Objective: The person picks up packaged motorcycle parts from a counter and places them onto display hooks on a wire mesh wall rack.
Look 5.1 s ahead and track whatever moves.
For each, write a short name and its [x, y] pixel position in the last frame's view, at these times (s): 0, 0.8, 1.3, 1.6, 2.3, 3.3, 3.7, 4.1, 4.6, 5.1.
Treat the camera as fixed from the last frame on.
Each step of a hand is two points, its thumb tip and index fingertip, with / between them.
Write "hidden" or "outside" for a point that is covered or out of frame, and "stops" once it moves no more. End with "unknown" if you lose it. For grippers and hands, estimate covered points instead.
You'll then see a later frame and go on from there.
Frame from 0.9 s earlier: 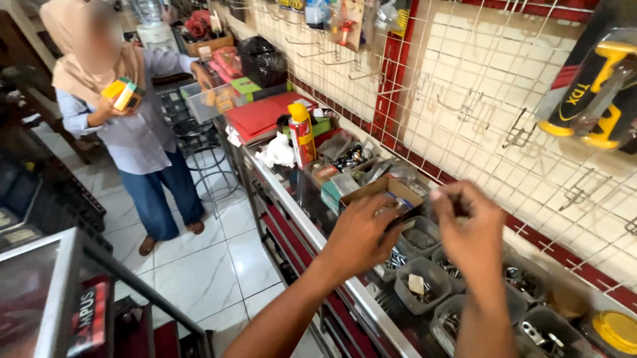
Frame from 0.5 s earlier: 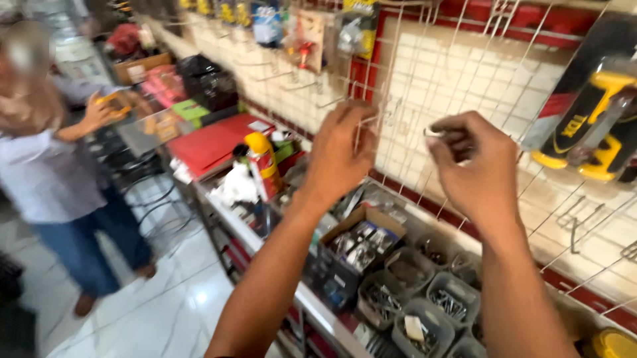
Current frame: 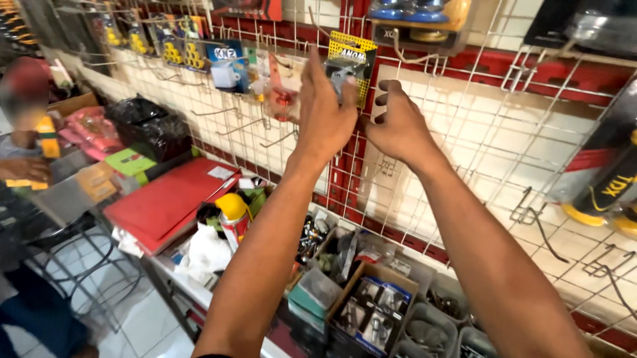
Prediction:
yellow ANOM blister pack with silver part: [348, 70] [346, 72] [335, 61] [329, 52] [312, 130] outside outside hidden hidden hidden
left hand: [351, 82]/[310, 47] [306, 16]/[332, 34] [312, 11]/[321, 36] [311, 5]/[316, 23] [298, 170]/[301, 133] outside outside unknown
right hand: [362, 121]/[384, 83] [336, 97]/[364, 75] [322, 90]/[346, 59] [319, 84]/[341, 49] [314, 166]/[333, 130] outside outside unknown

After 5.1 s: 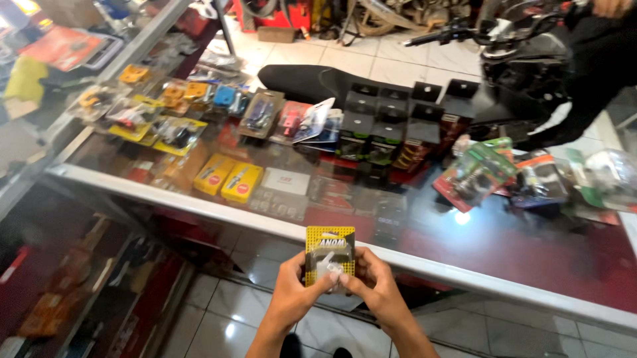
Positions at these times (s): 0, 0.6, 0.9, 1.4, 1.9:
yellow ANOM blister pack with silver part: [330, 257] [242, 195] [206, 171] [206, 144] [169, 122]
left hand: [335, 274]/[334, 259] [236, 203]/[229, 181] [202, 174]/[192, 159] [162, 147]/[156, 131] [156, 147]/[136, 123]
right hand: [343, 272]/[340, 255] [247, 209]/[272, 183] [204, 197]/[231, 147] [198, 160]/[224, 131] [157, 137]/[186, 112]

